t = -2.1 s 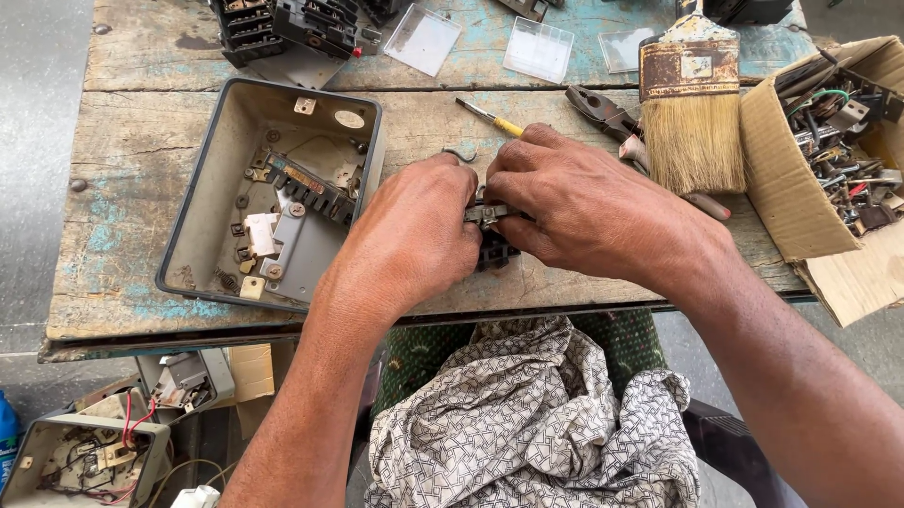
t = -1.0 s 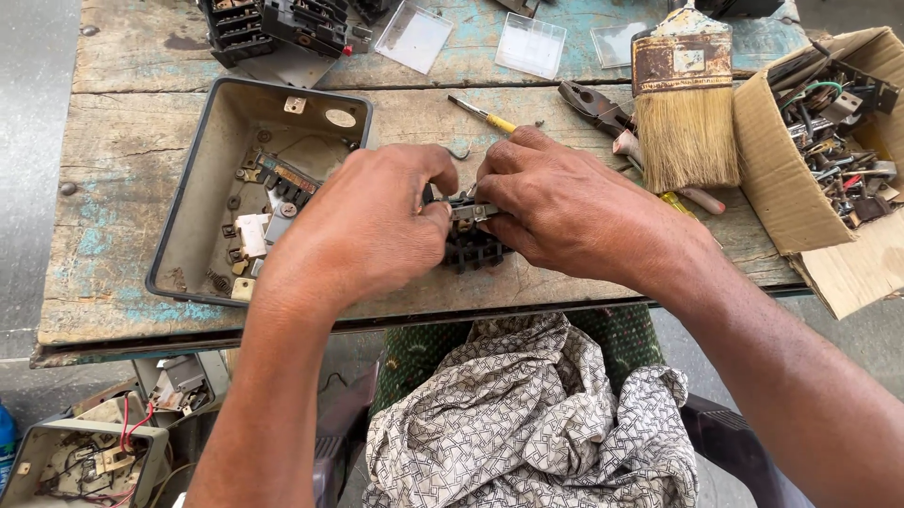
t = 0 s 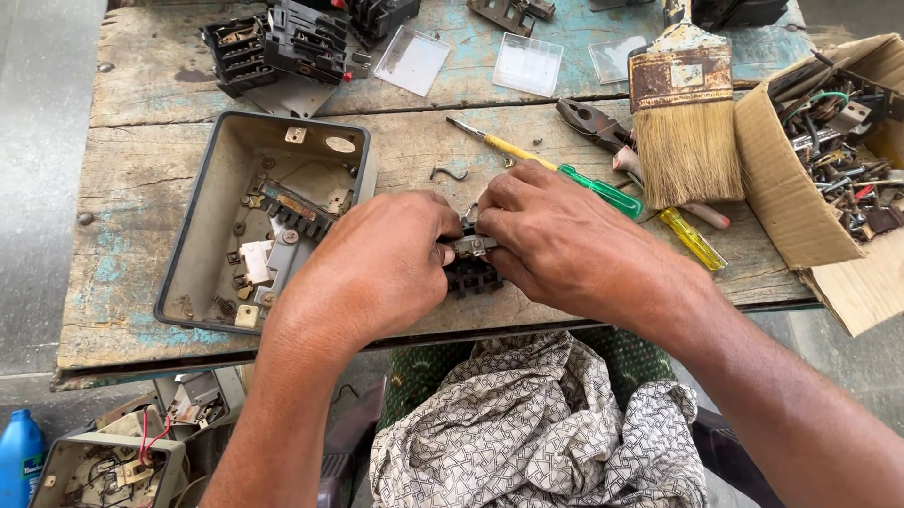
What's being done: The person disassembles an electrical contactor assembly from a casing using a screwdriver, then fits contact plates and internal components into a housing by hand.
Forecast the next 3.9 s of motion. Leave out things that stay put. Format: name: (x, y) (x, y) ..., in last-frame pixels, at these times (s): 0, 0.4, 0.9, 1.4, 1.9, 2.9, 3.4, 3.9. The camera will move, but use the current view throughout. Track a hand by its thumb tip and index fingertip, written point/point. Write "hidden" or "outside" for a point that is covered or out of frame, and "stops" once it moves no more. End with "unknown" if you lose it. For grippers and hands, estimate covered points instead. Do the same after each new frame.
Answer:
gray metal contactor core: (472, 246) (469, 249) (479, 247) (473, 253) (482, 258) (488, 261) (487, 260) (482, 250)
left hand: (439, 255)/(452, 239) (433, 260)/(454, 244) (450, 268)/(442, 250) (432, 269)/(448, 251) (454, 312)/(469, 243) (440, 306)/(468, 251) (440, 300)/(468, 248) (444, 294)/(459, 239)
right hand: (492, 257)/(486, 236) (495, 265)/(482, 238) (498, 267)/(489, 237) (497, 269)/(486, 240) (509, 275)/(496, 243) (517, 277)/(496, 240) (515, 275)/(496, 238) (505, 264)/(493, 234)

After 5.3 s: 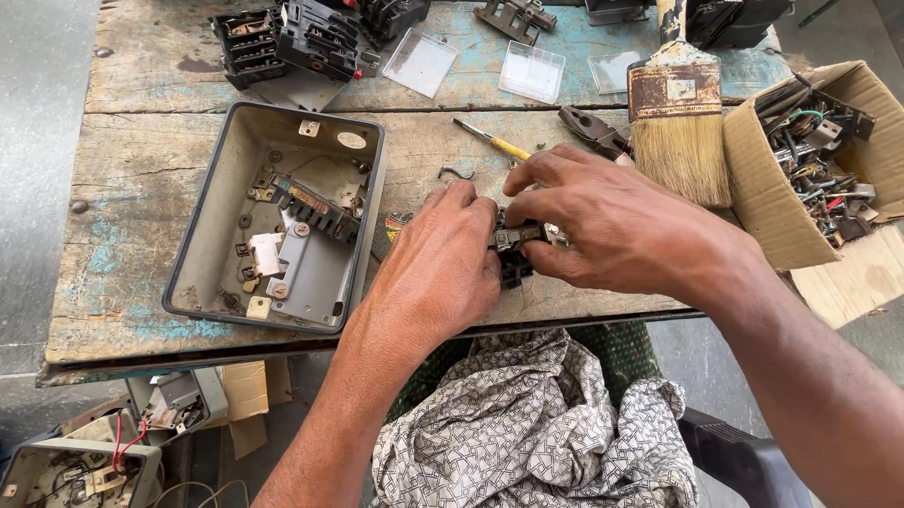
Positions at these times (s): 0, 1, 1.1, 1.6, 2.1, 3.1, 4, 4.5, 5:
gray metal contactor core: (517, 236) (510, 237) (510, 238) (513, 240) (512, 241) (503, 248) (502, 251) (501, 246) (496, 242)
left hand: (485, 264)/(479, 236) (475, 259)/(479, 234) (473, 260)/(477, 238) (478, 264)/(479, 234) (482, 267)/(482, 231) (477, 296)/(482, 238) (471, 292)/(484, 246) (474, 288)/(490, 234) (466, 286)/(484, 216)
right hand: (530, 251)/(509, 218) (521, 252)/(505, 223) (525, 250)/(508, 225) (519, 252)/(493, 226) (516, 258)/(506, 224) (517, 257)/(514, 232) (518, 269)/(508, 238) (514, 261)/(510, 236) (518, 239)/(517, 189)

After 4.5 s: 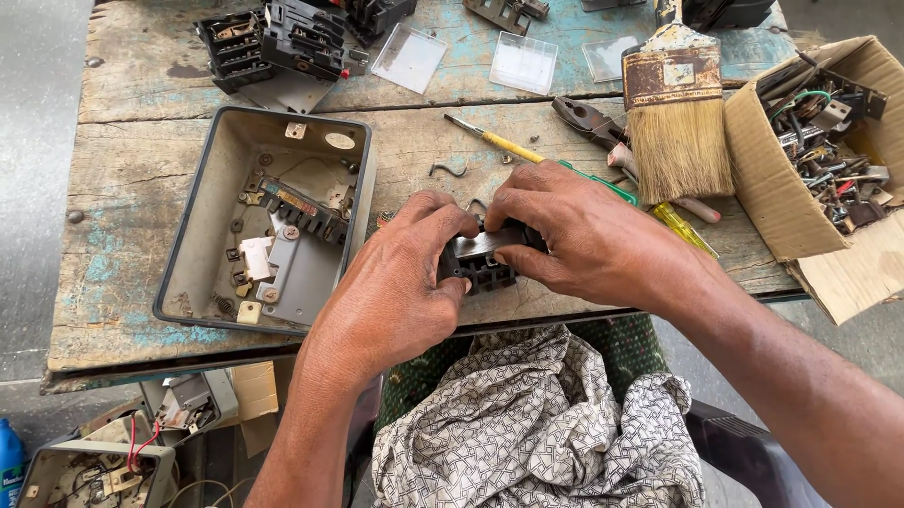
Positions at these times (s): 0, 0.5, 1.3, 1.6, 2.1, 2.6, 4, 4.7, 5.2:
black plastic contactor housing: (487, 255) (491, 240) (520, 203) (524, 222) (518, 226) (513, 223) (506, 220) (459, 189) (465, 191)
gray metal contactor core: (487, 244) (482, 240) hidden hidden (516, 242) (513, 243) (509, 235) (469, 190) (480, 192)
left hand: (461, 289)/(475, 233) (453, 286)/(469, 214) (508, 254)/(471, 163) (507, 265)/(492, 186) (505, 257)/(486, 205) (497, 256)/(483, 202) (497, 249)/(472, 190) (450, 183)/(439, 166) (455, 192)/(437, 166)
right hand: (502, 259)/(497, 234) (504, 237)/(503, 186) (517, 239)/(536, 157) (511, 258)/(529, 169) (511, 265)/(523, 205) (507, 269)/(513, 204) (500, 262)/(505, 198) (631, 121)/(599, 112) (539, 184)/(526, 179)

